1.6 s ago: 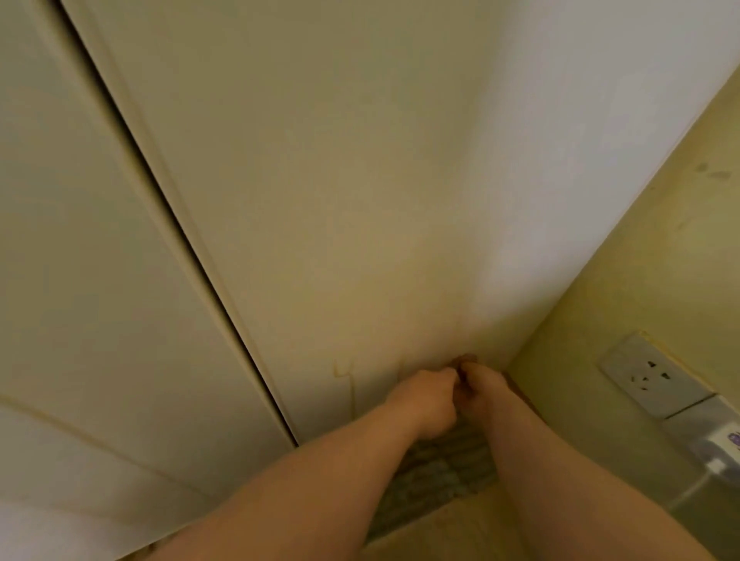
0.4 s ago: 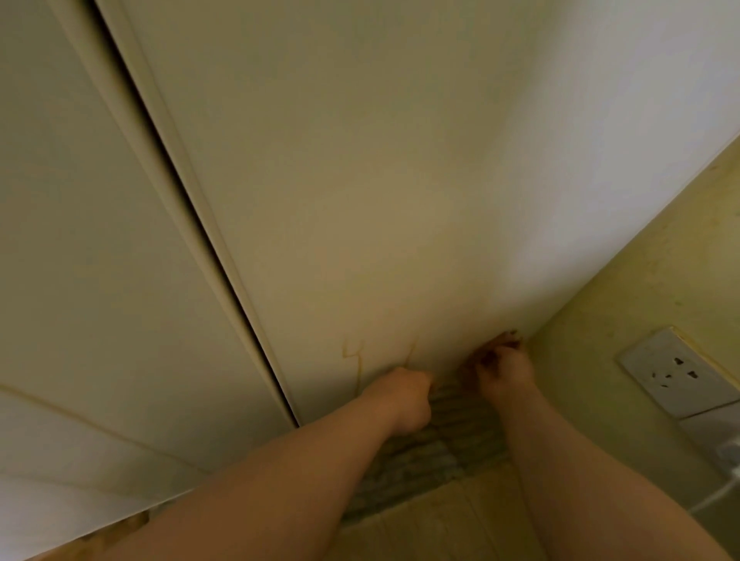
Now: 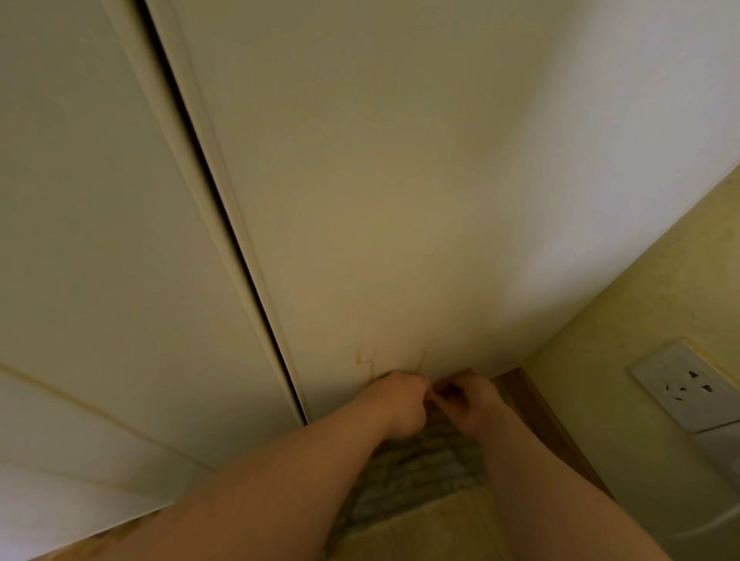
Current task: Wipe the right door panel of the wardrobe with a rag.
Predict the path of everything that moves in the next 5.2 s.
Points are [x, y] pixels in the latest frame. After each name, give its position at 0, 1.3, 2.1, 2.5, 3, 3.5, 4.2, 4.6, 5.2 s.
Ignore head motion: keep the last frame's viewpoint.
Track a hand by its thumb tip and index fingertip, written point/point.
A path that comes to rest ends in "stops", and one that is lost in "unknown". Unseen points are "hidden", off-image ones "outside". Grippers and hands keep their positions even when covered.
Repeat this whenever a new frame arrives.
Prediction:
purple and gray rag: [450, 393] [470, 367] [397, 383] [391, 389] [362, 407] [353, 401] [338, 447] [371, 432] [358, 443]
left hand: [415, 398]/[425, 388] [381, 394]/[389, 379] [362, 397]/[376, 384] [327, 382]/[332, 377] [300, 398]/[310, 392] [298, 404]/[315, 394] [299, 440]/[312, 434] [312, 437]/[321, 433] [309, 445]/[322, 428]
right hand: [444, 383]/[442, 369] [487, 315]/[492, 298] [416, 349]/[418, 336] [400, 337]/[412, 339] [362, 369]/[378, 363] [361, 364]/[379, 369] [354, 421]/[359, 414] [392, 410]/[400, 402] [357, 429]/[363, 411]

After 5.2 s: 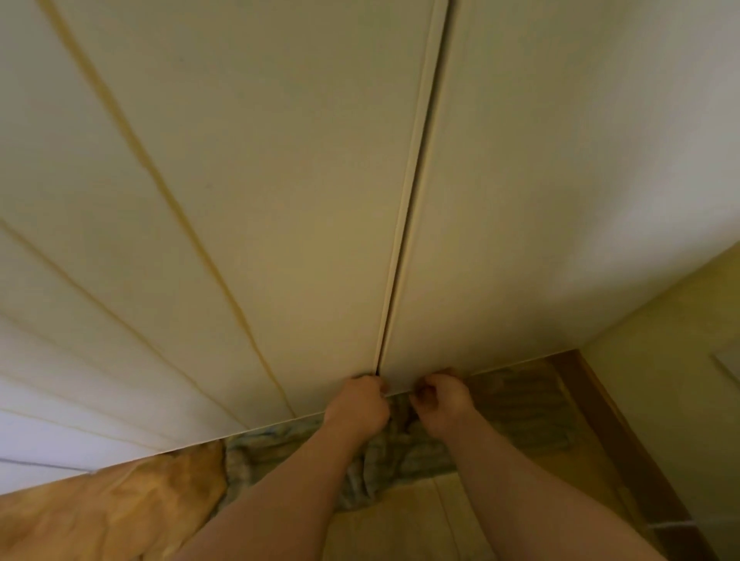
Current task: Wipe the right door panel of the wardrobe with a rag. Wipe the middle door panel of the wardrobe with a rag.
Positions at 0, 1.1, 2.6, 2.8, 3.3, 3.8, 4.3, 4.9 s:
purple and gray rag: [421, 400] [452, 377] [528, 361] [527, 365] [546, 354] [577, 306] outside hidden
left hand: [377, 394]/[386, 383] [419, 364]/[434, 357] [460, 369]/[478, 354] [460, 370]/[479, 354] [449, 374]/[472, 351] [467, 337]/[486, 324] [653, 204]/[666, 200] unknown
right hand: [420, 388]/[428, 370] [485, 350]/[477, 344] [538, 334]/[524, 332] [547, 339]/[544, 340] [560, 338]/[559, 331] [610, 266]/[630, 261] outside unknown

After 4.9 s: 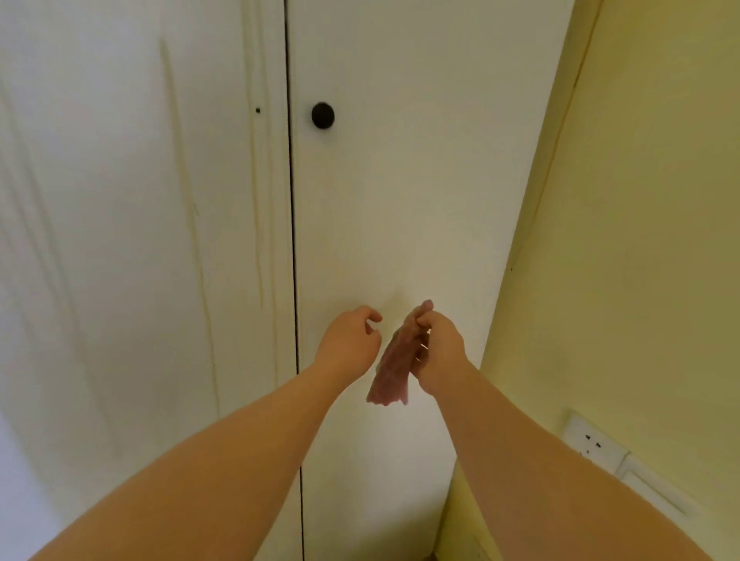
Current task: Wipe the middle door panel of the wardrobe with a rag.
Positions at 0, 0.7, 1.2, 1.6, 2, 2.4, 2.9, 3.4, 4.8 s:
purple and gray rag: [398, 360] outside outside outside outside outside outside outside outside
left hand: [370, 327]/[380, 316] outside outside outside outside outside outside outside outside
right hand: [414, 331]/[411, 324] outside outside outside outside outside outside outside outside

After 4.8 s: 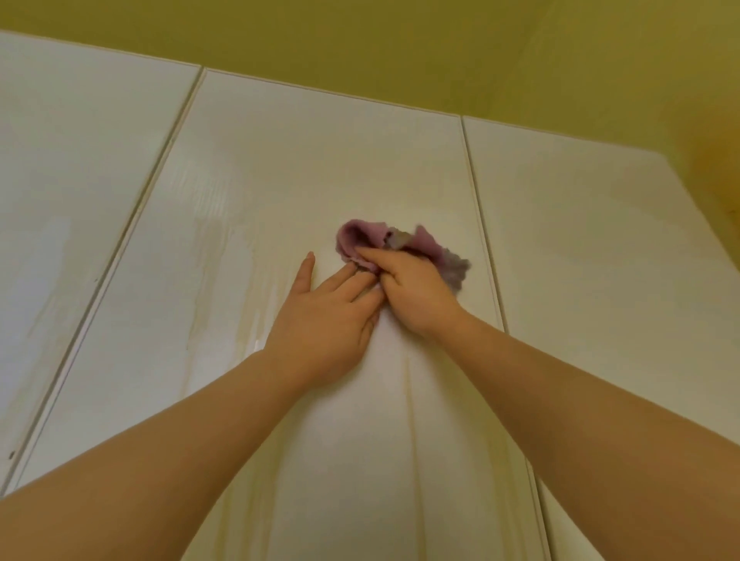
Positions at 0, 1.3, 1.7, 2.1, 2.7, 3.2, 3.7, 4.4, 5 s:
purple and gray rag: [399, 248] [436, 314] [428, 305] [335, 257] [325, 213] [350, 203] [224, 199] [174, 204] [248, 216]
left hand: [383, 301]/[387, 282] [376, 341]/[374, 290] [298, 304]/[303, 261] [156, 272]/[168, 221] [163, 272]/[181, 272] [170, 242]/[195, 216] [151, 249]/[182, 211] [21, 220]/[75, 209] [79, 261]/[137, 242]
right hand: [376, 265]/[350, 245] [428, 332]/[400, 315] [383, 306]/[368, 271] [283, 272]/[277, 232] [300, 228]/[289, 199] [308, 196]/[323, 184] [191, 208]/[184, 177] [152, 224]/[116, 195] [233, 233]/[210, 200]

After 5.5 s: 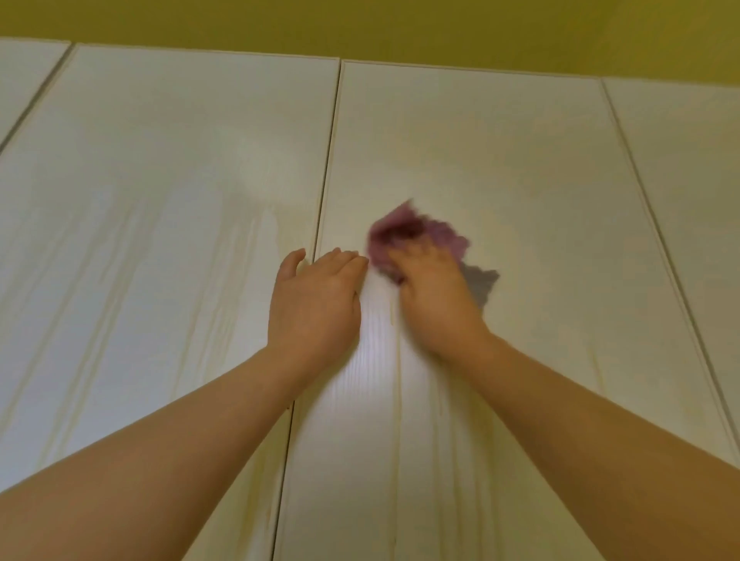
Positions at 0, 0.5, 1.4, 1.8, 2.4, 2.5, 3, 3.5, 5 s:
purple and gray rag: [424, 246] [445, 274] [446, 285] [425, 293] [507, 283] [463, 301] [532, 294] [665, 315] [638, 311]
left hand: [342, 286]/[359, 277] [361, 287]/[367, 243] [349, 321]/[353, 281] [343, 334]/[345, 298] [353, 338]/[364, 305] [356, 341]/[366, 309] [414, 334]/[431, 299] [538, 328]/[542, 279] [509, 383]/[512, 341]
right hand: [405, 271]/[384, 232] [429, 301]/[393, 275] [430, 311]/[391, 285] [405, 319]/[372, 281] [486, 303]/[466, 268] [439, 326]/[414, 295] [507, 307]/[490, 272] [651, 336]/[615, 298] [628, 334]/[590, 293]

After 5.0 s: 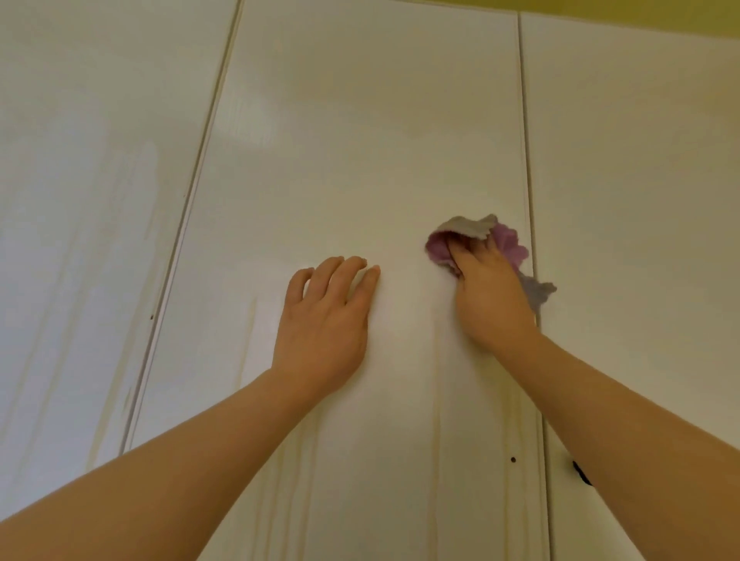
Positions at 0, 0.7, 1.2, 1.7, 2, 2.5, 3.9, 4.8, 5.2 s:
purple and gray rag: [482, 249] [497, 289] [515, 311] [502, 367] [486, 313] [397, 320] [269, 291] [322, 323] [345, 351]
left hand: [348, 305]/[361, 270] [413, 318]/[411, 285] [414, 319]/[412, 283] [406, 352]/[395, 310] [379, 338]/[377, 297] [319, 336]/[324, 299] [205, 336]/[215, 309] [203, 347]/[206, 311] [211, 351]/[206, 310]
right hand: [470, 269]/[448, 232] [477, 303]/[461, 261] [496, 326]/[478, 287] [484, 384]/[469, 347] [458, 334]/[448, 300] [355, 354]/[364, 312] [262, 320]/[251, 312] [298, 349]/[290, 334] [324, 371]/[308, 355]

